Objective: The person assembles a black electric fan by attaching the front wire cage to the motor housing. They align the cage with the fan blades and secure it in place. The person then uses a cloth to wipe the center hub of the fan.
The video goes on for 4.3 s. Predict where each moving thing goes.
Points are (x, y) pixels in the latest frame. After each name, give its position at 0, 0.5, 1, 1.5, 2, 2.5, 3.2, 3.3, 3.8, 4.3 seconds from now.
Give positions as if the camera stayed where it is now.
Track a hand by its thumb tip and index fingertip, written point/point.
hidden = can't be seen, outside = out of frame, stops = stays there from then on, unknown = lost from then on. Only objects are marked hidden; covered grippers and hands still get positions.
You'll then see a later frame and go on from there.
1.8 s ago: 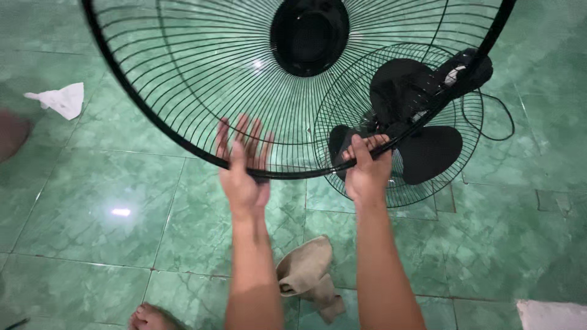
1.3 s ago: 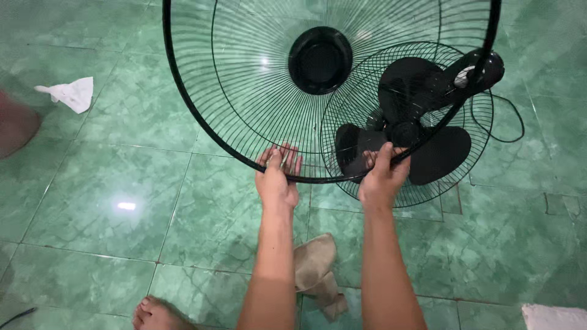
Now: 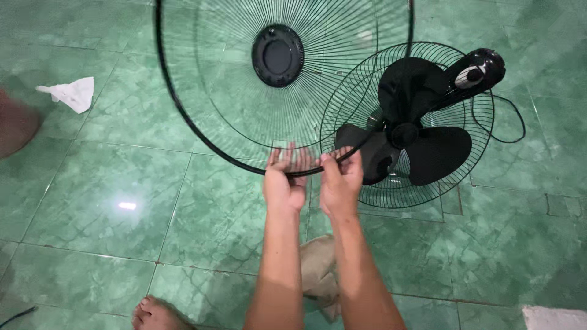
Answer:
black wire front fan cage: (279, 55) (268, 83) (282, 72) (291, 75) (289, 60) (312, 55) (348, 57) (352, 55) (341, 56) (291, 91)
left hand: (287, 160)/(275, 148) (299, 176)/(274, 155) (292, 172)/(272, 159) (289, 169)/(273, 166) (283, 162)/(264, 154) (291, 162)/(264, 142) (297, 159)/(285, 140) (294, 158)/(288, 142) (297, 163)/(291, 148) (329, 196)/(315, 226)
right hand: (325, 156)/(336, 155) (329, 157)/(337, 156) (327, 168)/(334, 170) (326, 170)/(332, 172) (320, 170)/(330, 169) (312, 168)/(322, 172) (334, 166)/(340, 168) (340, 162)/(348, 168) (344, 159)/(350, 169) (366, 140)/(367, 144)

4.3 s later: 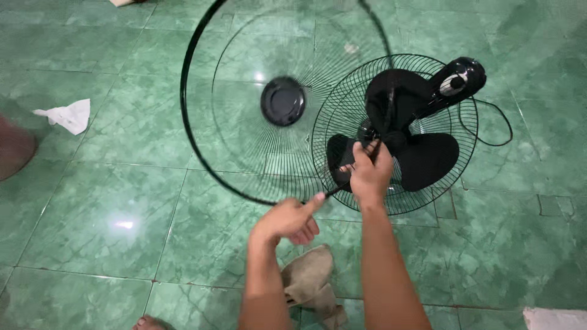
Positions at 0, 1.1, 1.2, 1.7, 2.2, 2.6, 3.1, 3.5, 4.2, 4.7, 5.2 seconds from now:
black wire front fan cage: (284, 100) (313, 254) (311, 263) (317, 287) (315, 285) (330, 293) (334, 295) (336, 296) (327, 300) (319, 289) (314, 280)
left hand: (324, 200)/(312, 230) (311, 143)/(310, 143) (310, 152)/(305, 154) (319, 183)/(318, 184) (334, 188)/(315, 187) (356, 200)/(350, 194) (367, 210)/(360, 199) (359, 213)/(355, 206) (348, 218)/(342, 214) (340, 198)/(329, 196) (310, 193)/(302, 193)
right hand: (358, 144)/(359, 148) (377, 182)/(389, 178) (371, 188)/(384, 185) (361, 190)/(363, 202) (350, 190)/(353, 197) (367, 197)/(364, 201) (369, 193)/(372, 205) (371, 215)/(371, 209) (364, 219)/(365, 209) (363, 202)/(363, 202) (365, 212)/(370, 212)

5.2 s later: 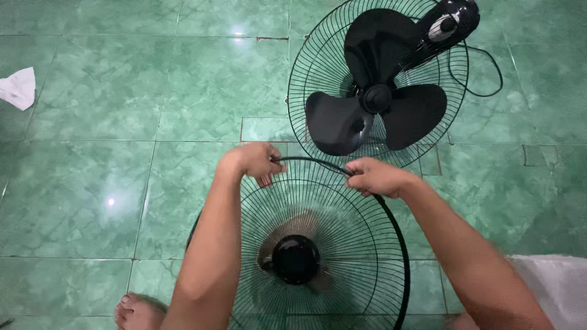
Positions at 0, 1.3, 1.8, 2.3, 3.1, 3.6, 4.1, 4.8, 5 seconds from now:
black wire front fan cage: (295, 259) (323, 279) (319, 286) (305, 278) (299, 266) (321, 276) (333, 276) (331, 283) (326, 282)
left hand: (285, 169)/(278, 169) (344, 177)/(338, 172) (332, 194)/(325, 188) (309, 186)/(303, 183) (331, 164)/(322, 164) (318, 168)/(304, 172) (352, 163)/(337, 173) (343, 181)/(340, 178) (336, 185)/(323, 180)
right hand: (346, 184)/(352, 184) (356, 189)/(358, 185) (343, 203)/(351, 190) (356, 192)/(355, 185) (357, 180)/(354, 174) (364, 186)/(370, 183) (359, 183)/(364, 181) (351, 198)/(354, 188) (345, 199)/(344, 182)

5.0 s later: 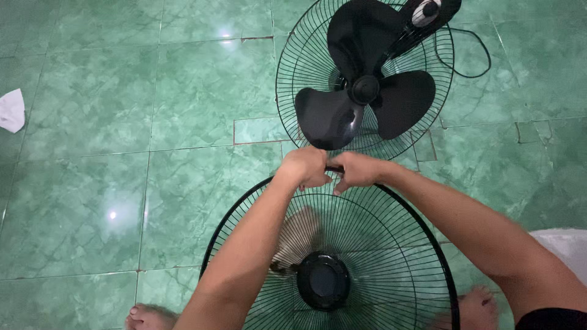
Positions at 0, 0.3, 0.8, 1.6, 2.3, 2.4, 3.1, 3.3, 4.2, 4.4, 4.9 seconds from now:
black wire front fan cage: (324, 281) (317, 281) (318, 268) (324, 263) (339, 276) (339, 277) (322, 269) (314, 249) (313, 265) (317, 271) (320, 272)
left hand: (327, 182)/(313, 178) (323, 177)/(307, 181) (286, 171)/(273, 180) (299, 162)/(295, 170) (309, 176)/(309, 176) (310, 176)/(308, 174) (301, 166)/(297, 173) (277, 158)/(274, 164) (306, 159)/(305, 165) (306, 164)/(306, 171) (307, 166)/(304, 173)
right hand: (337, 195)/(335, 178) (345, 183)/(346, 174) (346, 163)/(336, 162) (346, 162)/(339, 166) (337, 174)/(333, 178) (337, 174)/(334, 179) (347, 175)/(338, 171) (359, 169)/(349, 166) (342, 158)/(336, 167) (340, 163)/(336, 173) (338, 166)/(335, 175)

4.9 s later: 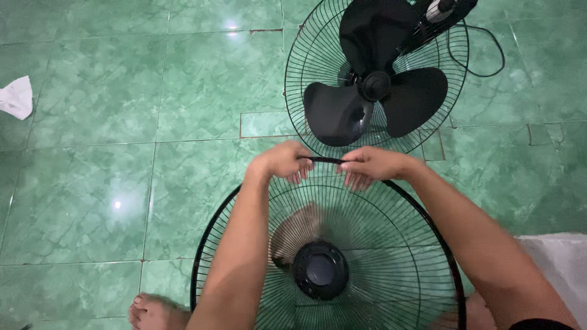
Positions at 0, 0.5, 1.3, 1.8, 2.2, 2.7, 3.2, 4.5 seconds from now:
black wire front fan cage: (321, 270) (299, 217) (322, 255) (320, 254) (309, 225) (296, 183) (334, 197) (327, 210)
left hand: (310, 163)/(307, 171) (236, 119)/(240, 128) (299, 148)/(306, 143) (308, 146)/(304, 150) (269, 117)/(269, 119) (202, 97)/(202, 99) (230, 135)/(241, 133) (194, 121)/(215, 129)
right hand: (342, 165)/(339, 173) (379, 138)/(366, 133) (358, 156)/(348, 160) (359, 154)/(349, 160) (376, 145)/(358, 119) (413, 140)/(401, 125) (431, 115)/(418, 113) (398, 137)/(388, 146)

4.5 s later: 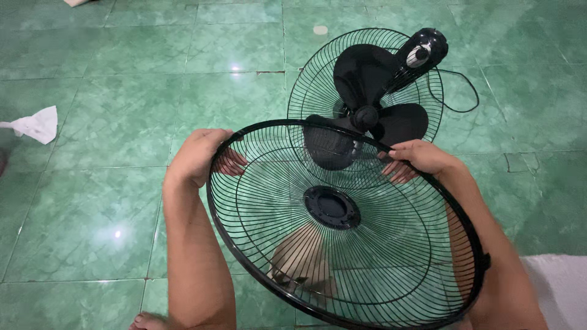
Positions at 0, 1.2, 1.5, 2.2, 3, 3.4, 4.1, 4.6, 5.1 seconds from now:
black wire front fan cage: (335, 211) (294, 133) (262, 155) (222, 120) (326, 85) (339, 81) (360, 70) (349, 107) (352, 111)
left hand: (227, 133)/(241, 141) (145, 147)/(144, 115) (138, 159)/(172, 156) (124, 185)/(93, 162) (193, 147)/(204, 128) (233, 167)/(223, 131) (241, 152)/(253, 145) (248, 147)/(257, 145) (257, 143)/(266, 140)
right hand: (393, 150)/(385, 158) (431, 108)/(430, 98) (359, 130)/(358, 120) (360, 120)/(353, 90) (458, 119)/(432, 126) (456, 123)/(431, 123) (454, 134)/(433, 129) (460, 137)/(436, 143) (450, 134)/(434, 130)

